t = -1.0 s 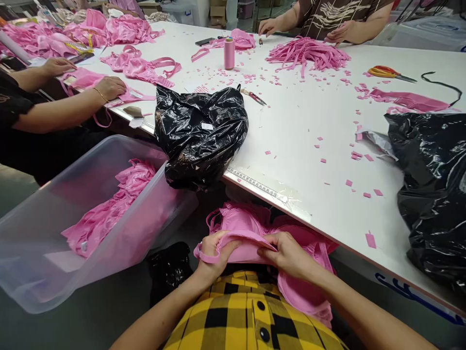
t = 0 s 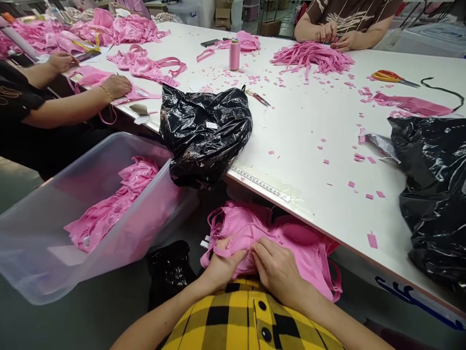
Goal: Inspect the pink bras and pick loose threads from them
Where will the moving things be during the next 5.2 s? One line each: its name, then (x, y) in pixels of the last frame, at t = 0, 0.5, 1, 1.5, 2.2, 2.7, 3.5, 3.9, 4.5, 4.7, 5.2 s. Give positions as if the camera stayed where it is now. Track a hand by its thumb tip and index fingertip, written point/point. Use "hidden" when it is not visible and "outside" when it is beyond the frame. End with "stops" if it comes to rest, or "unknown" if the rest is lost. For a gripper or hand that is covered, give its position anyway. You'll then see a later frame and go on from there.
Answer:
pink bra: (268, 249) (263, 246) (269, 244) (271, 244) (259, 244) (265, 248) (268, 246) (267, 244) (265, 247) (265, 244) (261, 244)
right hand: (259, 249)/(256, 257) (255, 248)/(249, 248) (241, 250)/(240, 255) (243, 249)/(240, 254) (256, 242)/(253, 237) (264, 241)/(269, 248) (265, 235)/(275, 247) (264, 236)/(272, 248) (261, 248)/(261, 247) (268, 249)/(259, 237) (267, 235)/(260, 229)

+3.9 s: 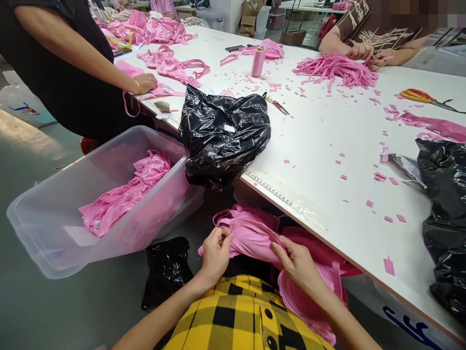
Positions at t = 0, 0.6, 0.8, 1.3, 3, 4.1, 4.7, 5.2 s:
black plastic bag: (224, 134) (224, 134) (224, 134) (224, 134) (220, 132) (219, 134) (218, 144) (242, 152)
left hand: (231, 235)/(231, 239) (240, 242)/(233, 243) (238, 239)/(232, 243) (240, 236)/(235, 233) (225, 156)/(239, 143) unknown
right hand: (272, 243)/(279, 256) (266, 254)/(266, 253) (274, 256)/(265, 243) (273, 242)/(267, 235) unknown

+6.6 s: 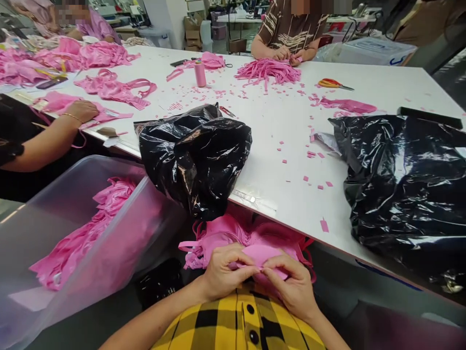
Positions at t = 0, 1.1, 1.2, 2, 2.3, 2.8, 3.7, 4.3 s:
pink bra: (249, 248) (249, 248) (249, 248) (249, 248) (249, 248) (248, 255) stops
pink oval foam bra pad: (261, 261) (264, 274) (262, 275) (268, 279) (280, 294) (311, 282) (300, 272) (295, 267)
left hand: (258, 270)/(253, 268) (258, 272)/(264, 270) (258, 276)/(264, 271) (264, 272)/(259, 276) (270, 287)/(274, 289) (295, 273)/(300, 271) (291, 271)/(289, 275) (287, 265)/(283, 272)
right hand: (263, 268)/(264, 269) (264, 268)/(263, 266) (264, 269)/(263, 267) (264, 282)/(256, 271) (270, 288)/(264, 283) (318, 288)/(308, 279) (304, 275)/(292, 270) (299, 269)/(292, 262)

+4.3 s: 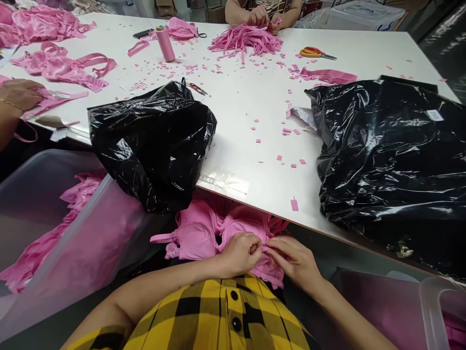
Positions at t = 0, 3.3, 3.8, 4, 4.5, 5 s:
pink bra: (224, 242) (229, 247) (230, 247) (232, 246) (236, 249) (238, 249)
left hand: (259, 248)/(255, 255) (263, 238)/(257, 238) (266, 239)/(261, 239) (272, 239)/(267, 238) (260, 251)/(258, 244) (251, 268)/(253, 253)
right hand: (270, 251)/(263, 245) (265, 254)/(264, 252) (261, 257)/(268, 249) (265, 255)/(260, 245) (275, 262)/(271, 259) (270, 259)/(267, 258)

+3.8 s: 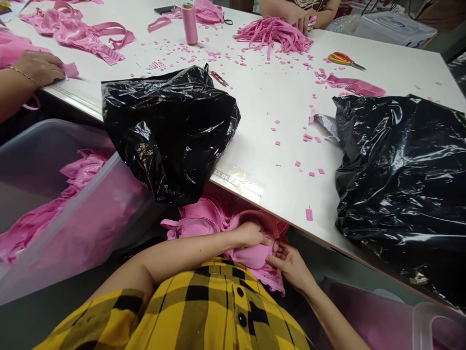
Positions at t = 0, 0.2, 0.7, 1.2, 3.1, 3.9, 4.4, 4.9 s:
pink bra: (233, 245) (235, 245) (239, 248) (241, 249) (234, 241) (238, 244) (243, 246) (242, 246)
left hand: (271, 243)/(265, 241) (278, 244)/(272, 242) (265, 255)/(263, 246) (254, 270)/(256, 255) (264, 234)/(262, 245) (265, 238)/(268, 238) (254, 258)/(252, 246) (253, 264)/(250, 255)
right hand: (264, 260)/(271, 252) (270, 259)/(264, 248) (278, 267)/(274, 263) (273, 263)/(269, 262) (278, 266)/(275, 265) (284, 265)/(282, 268) (285, 269)/(285, 271) (268, 269)/(264, 276)

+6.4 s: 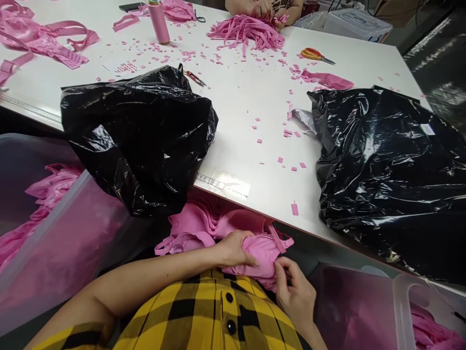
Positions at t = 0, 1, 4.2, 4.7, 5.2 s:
pink bra: (230, 251) (228, 250) (215, 255) (222, 258) (213, 258)
left hand: (260, 268)/(257, 241) (258, 238)/(257, 242) (194, 245)/(193, 248) (197, 248)/(202, 248) (218, 248)/(224, 252)

